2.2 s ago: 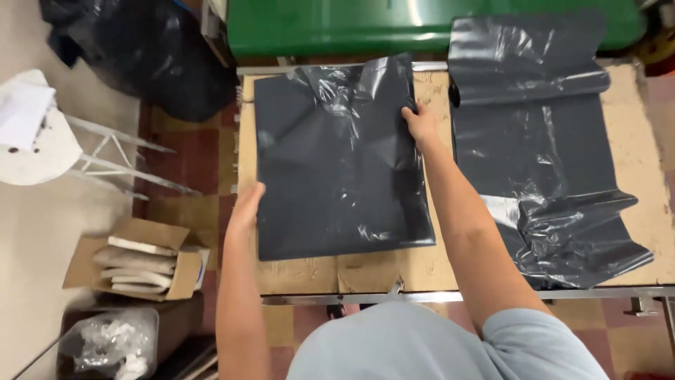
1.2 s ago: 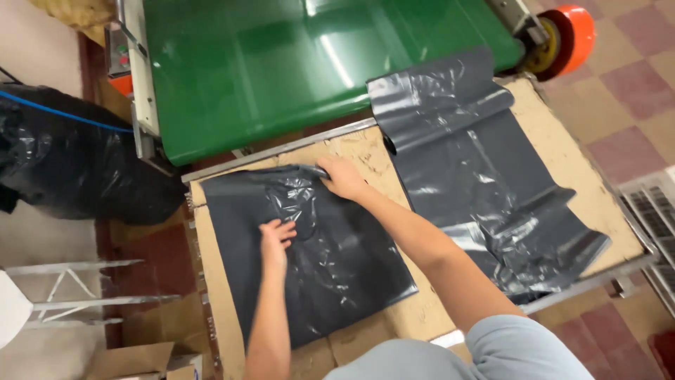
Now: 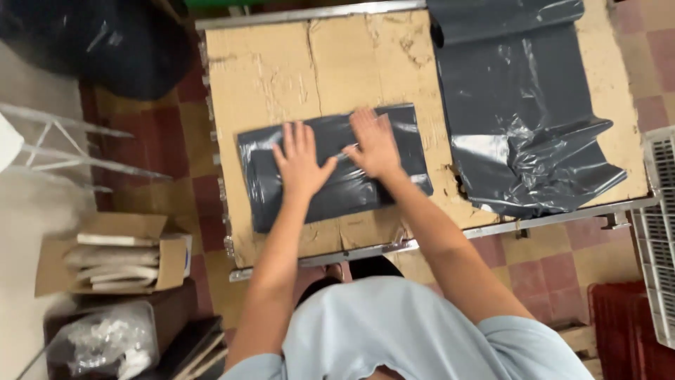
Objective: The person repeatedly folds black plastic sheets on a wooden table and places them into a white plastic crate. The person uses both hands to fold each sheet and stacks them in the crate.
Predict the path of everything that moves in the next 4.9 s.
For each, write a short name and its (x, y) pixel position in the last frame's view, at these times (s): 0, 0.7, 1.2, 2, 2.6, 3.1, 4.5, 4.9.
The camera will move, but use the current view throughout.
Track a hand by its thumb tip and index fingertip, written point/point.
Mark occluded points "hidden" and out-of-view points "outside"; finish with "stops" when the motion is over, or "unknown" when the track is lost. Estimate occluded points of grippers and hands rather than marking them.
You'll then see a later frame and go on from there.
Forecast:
black plastic sheet: (333, 167) (346, 178) (352, 175) (343, 178) stops
black plastic sheet: (519, 100) (519, 100) (519, 100) (517, 94) (608, 166) (570, 133) (520, 101) (518, 140)
left hand: (334, 161)/(309, 129) (328, 249)/(310, 248) (298, 173)/(293, 168) (468, 180)/(461, 180) (524, 225)/(550, 222) (509, 112)/(508, 99) (477, 66)/(495, 85) (443, 91)/(462, 101)
right hand: (342, 148)/(351, 115) (334, 251)/(329, 219) (376, 204)/(376, 203) (595, 161)/(599, 154) outside outside (601, 34)/(604, 30) (599, 152)/(600, 148)

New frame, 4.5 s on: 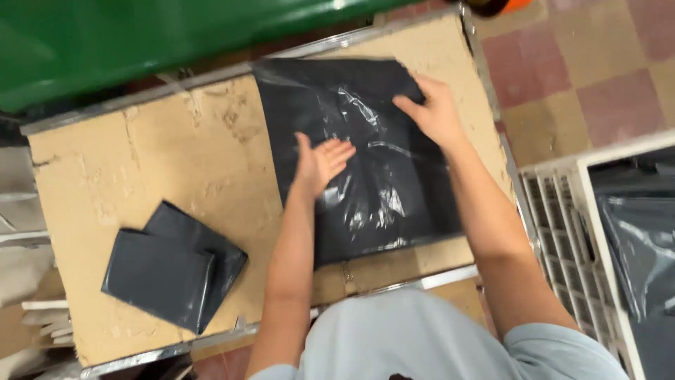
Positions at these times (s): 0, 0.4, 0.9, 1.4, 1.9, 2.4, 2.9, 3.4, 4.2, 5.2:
black plastic sheet: (173, 269) (173, 269) (173, 269) (173, 269) (173, 269) (189, 257) (215, 244) hidden hidden hidden
black plastic sheet: (361, 158) (365, 202) (370, 197) (406, 204) (420, 206) (376, 223) (305, 238) (168, 262) (193, 272) outside
left hand: (295, 134)/(342, 139) (266, 165)/(297, 166) (324, 260)/(321, 256) (363, 164)/(371, 196) (389, 175)/(379, 163) (114, 268)/(91, 264) (165, 230)/(155, 226) (109, 247)/(103, 237) (193, 249)/(179, 234) outside
right hand: (396, 97)/(400, 92) (443, 211)/(441, 209) (361, 270)/(352, 226) (425, 248)/(418, 254) (454, 229)/(469, 223) (402, 218)/(404, 214) (331, 236)/(335, 242) (180, 243)/(183, 243) (214, 281)/(231, 231) outside

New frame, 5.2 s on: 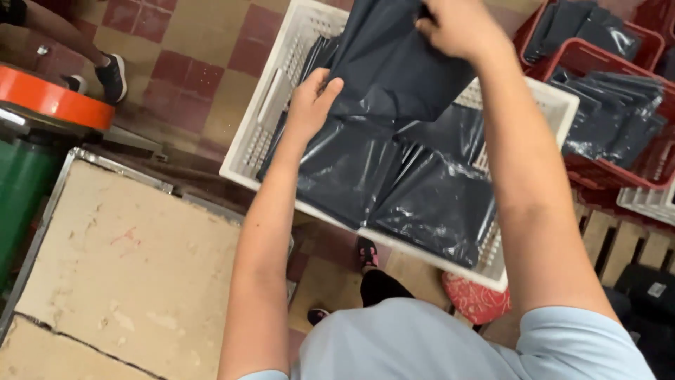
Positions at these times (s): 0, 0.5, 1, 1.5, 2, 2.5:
black plastic sheet: (399, 58) (357, 68) (353, 78) (349, 83) stops
left hand: (340, 79)/(324, 93) (315, 76)/(300, 40) (343, 102)/(336, 70) (310, 137)/(285, 131) (290, 156)/(266, 160) (284, 146)/(271, 175)
right hand: (420, 24)/(425, 12) (350, 71)/(342, 44) (348, 114)/(336, 78) (347, 179)/(330, 150) (352, 233)/(319, 200) (351, 214)/(332, 201)

